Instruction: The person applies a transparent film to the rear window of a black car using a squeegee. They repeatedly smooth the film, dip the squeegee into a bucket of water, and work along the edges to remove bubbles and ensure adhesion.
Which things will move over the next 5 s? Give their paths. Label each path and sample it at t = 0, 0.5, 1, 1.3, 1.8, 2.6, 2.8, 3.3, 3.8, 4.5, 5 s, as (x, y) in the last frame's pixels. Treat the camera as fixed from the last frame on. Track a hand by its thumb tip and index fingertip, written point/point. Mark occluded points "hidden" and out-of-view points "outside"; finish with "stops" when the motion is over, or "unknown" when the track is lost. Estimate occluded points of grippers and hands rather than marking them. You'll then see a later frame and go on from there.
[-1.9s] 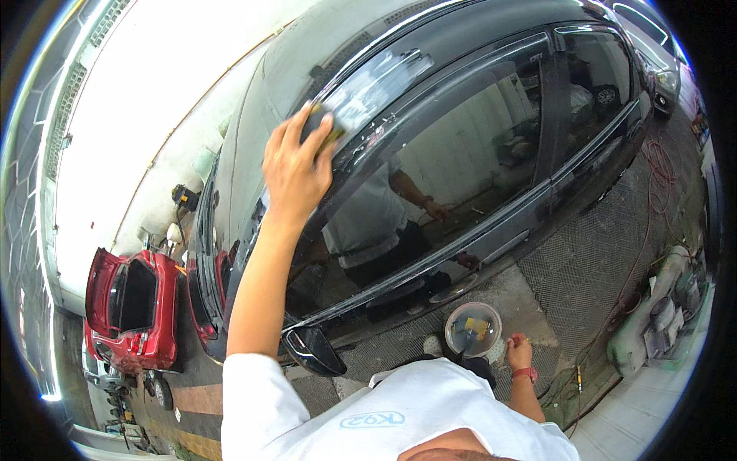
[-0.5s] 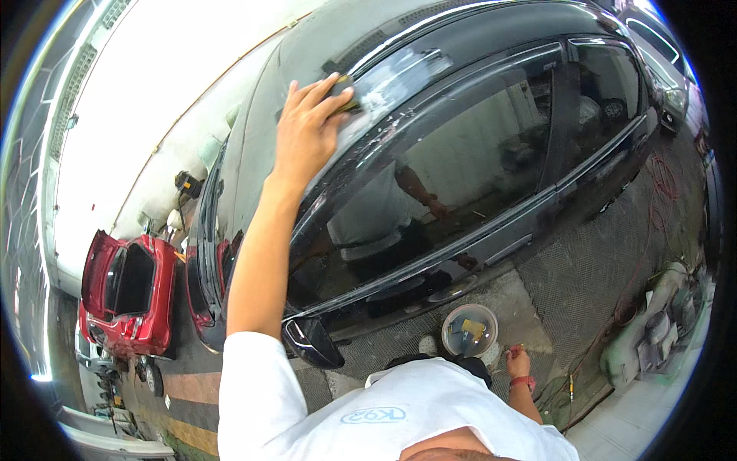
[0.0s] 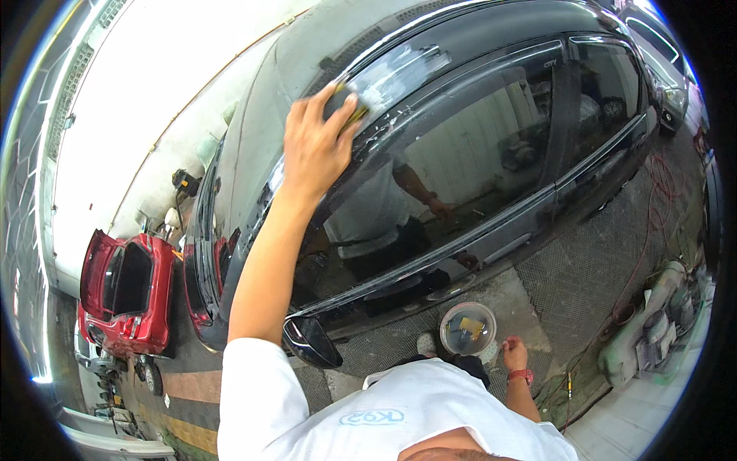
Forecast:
dark sanding block: (343, 107) (326, 133) (361, 100) (330, 117) (342, 94) (349, 96) (332, 155) (451, 332) (445, 334) (466, 329) (438, 321)
left hand: (349, 128)/(351, 104) (337, 146)/(342, 120) (362, 126)/(368, 100) (336, 133)/(343, 105) (335, 118)/(341, 89) (350, 119)/(353, 91) (338, 170)/(342, 140) (460, 316)/(455, 323) (450, 320)/(448, 327) (466, 315)/(467, 325) (498, 325)/(500, 305)
right hand: (503, 343)/(507, 339) (501, 348)/(505, 344) (501, 347)/(505, 343) (497, 348)/(502, 344) (497, 346)/(501, 344) (504, 344)/(509, 341) (502, 344)/(507, 341) (470, 359)/(474, 355) (468, 322)/(464, 323) (458, 311)/(450, 325) (480, 279)/(493, 286)

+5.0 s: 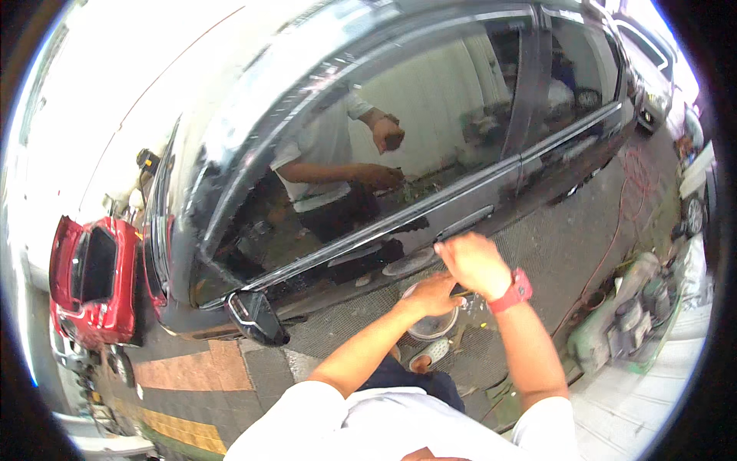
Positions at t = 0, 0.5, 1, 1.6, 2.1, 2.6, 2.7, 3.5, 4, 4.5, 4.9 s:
dark sanding block: (394, 297) (285, 252) (211, 122) (224, 131) (245, 88) (242, 94) (228, 118) (229, 131) (264, 98) (243, 126) (239, 132)
left hand: (459, 302)/(460, 281) (292, 279)/(288, 241) (217, 140)/(210, 105) (232, 147)/(231, 113) (247, 115)/(249, 79) (241, 116)/(244, 84) (234, 130)/(236, 98) (236, 140)/(237, 106) (265, 120)/(265, 86) (247, 140)/(247, 110) (245, 143)/(245, 111)
right hand: (437, 247)/(451, 257) (309, 35)/(331, 9) (245, 185)/(231, 141) (510, 307)/(520, 306) (493, 328)/(501, 326) (493, 329)/(501, 327) (492, 330)/(499, 329) (489, 337)/(496, 336) (487, 333)/(495, 331) (486, 345)/(493, 343) (488, 339)/(496, 339)

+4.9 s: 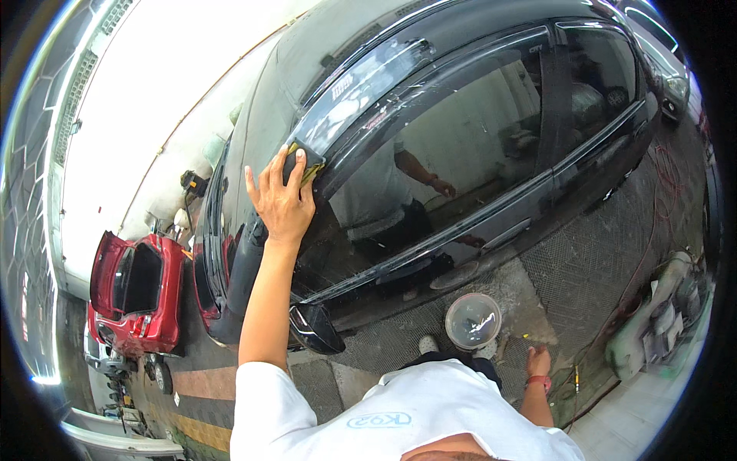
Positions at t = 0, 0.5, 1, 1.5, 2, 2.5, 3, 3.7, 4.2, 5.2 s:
dark sanding block: (302, 165) (320, 115) (328, 106) (327, 105) (314, 122) (325, 92) (333, 118) (339, 109) (340, 102) (400, 233)
left hand: (307, 174)/(307, 146) (332, 125)/(327, 98) (339, 121)/(341, 93) (333, 124)/(334, 96) (322, 133)/(325, 105) (329, 114)/(332, 84) (338, 129)/(340, 101) (345, 122)/(347, 92) (342, 124)/(345, 93) (405, 245)/(393, 223)
right hand: (528, 349)/(536, 349) (526, 347)/(533, 346) (524, 343)/(531, 342) (525, 350)/(532, 349) (526, 355)/(533, 354) (527, 356)/(534, 353) (527, 354)/(534, 352) (526, 356)/(533, 355) (526, 359)/(533, 357) (458, 298)/(464, 278)

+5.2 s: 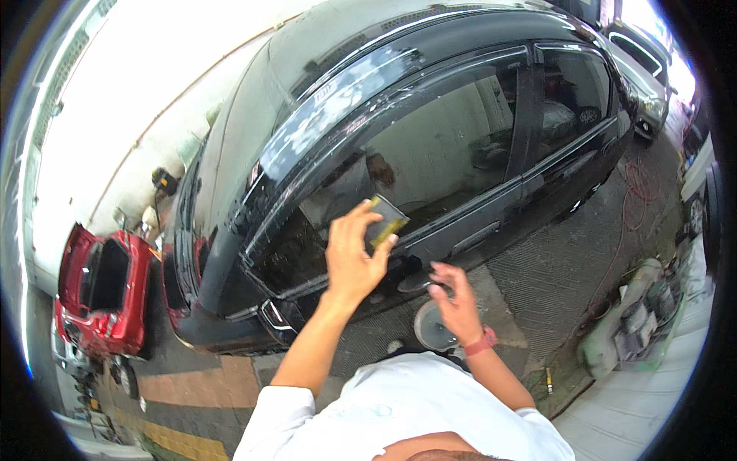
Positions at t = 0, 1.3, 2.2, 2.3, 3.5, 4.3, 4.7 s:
dark sanding block: (382, 222) (356, 90) (345, 91) (344, 91) (375, 85) (375, 91) (361, 100)
left hand: (387, 235)/(377, 212) (284, 157)/(258, 142) (288, 160)/(265, 149) stops
right hand: (434, 290)/(440, 272) (376, 96)/(346, 96) (361, 104)/(336, 100) (364, 103)/(339, 99) (384, 94)/(359, 90) (390, 96)/(362, 98) (382, 97)/(351, 104)

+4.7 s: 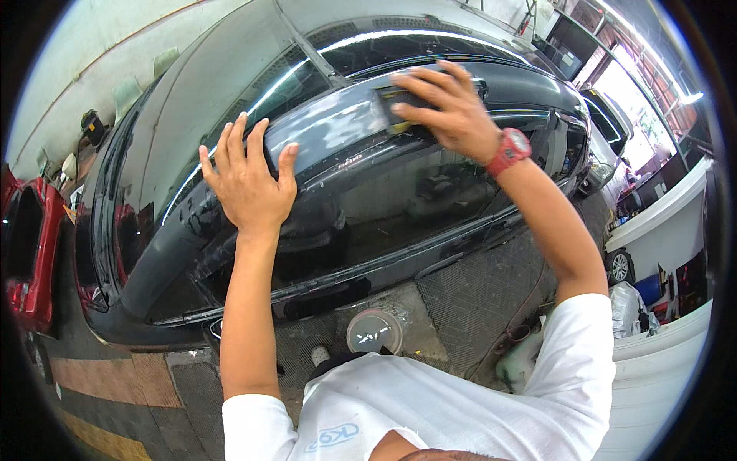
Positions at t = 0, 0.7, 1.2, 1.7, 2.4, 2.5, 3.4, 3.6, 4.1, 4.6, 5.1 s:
dark sanding block: (408, 106) (413, 96) (400, 98) (421, 96) (413, 86) (389, 75) (381, 120) (337, 121) (482, 288) (461, 326) (455, 336)
right hand: (428, 111)/(399, 107) (429, 103)/(402, 98) (426, 105)/(395, 102) (433, 104)/(403, 100) (424, 100)/(401, 88) (408, 94)/(384, 80) (392, 125)/(359, 124) (353, 140)/(321, 138) (467, 299)/(484, 284) (456, 333)/(462, 321) (447, 357)/(465, 324)

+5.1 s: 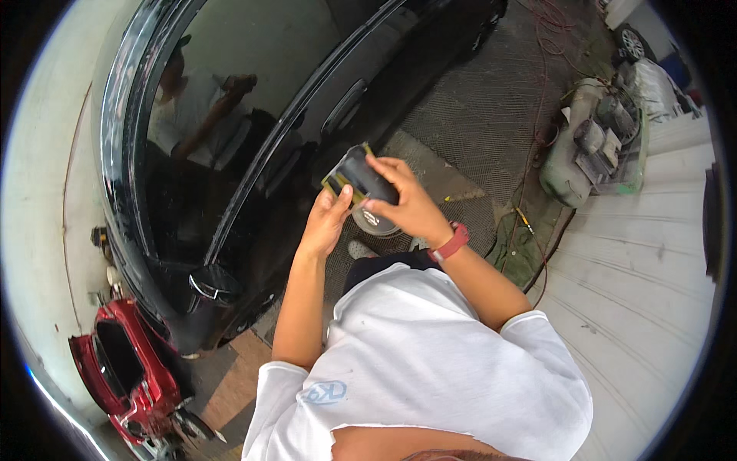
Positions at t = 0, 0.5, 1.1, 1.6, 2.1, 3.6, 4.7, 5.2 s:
dark sanding block: (368, 179) (422, 171) (389, 176) (434, 160) (436, 164) (367, 233) hidden (231, 216)
gray and yellow sandpaper sheet: (347, 175) (367, 175) (378, 191) (412, 165) (376, 162) (365, 225) hidden (238, 221)
left hand: (345, 185)/(353, 175) (336, 176)/(355, 165) (361, 193)/(382, 188) (380, 201)/(349, 177) (368, 178)/(368, 164) (369, 207)/(369, 217) (385, 184)/(377, 175) (243, 231)/(227, 209)
right hand: (367, 208)/(366, 160) (431, 172)/(413, 156) (380, 203)/(389, 165) (430, 163)/(423, 155) (441, 154)/(424, 147) (375, 215)/(373, 211) (347, 135)/(350, 153) (108, 83)/(114, 62)

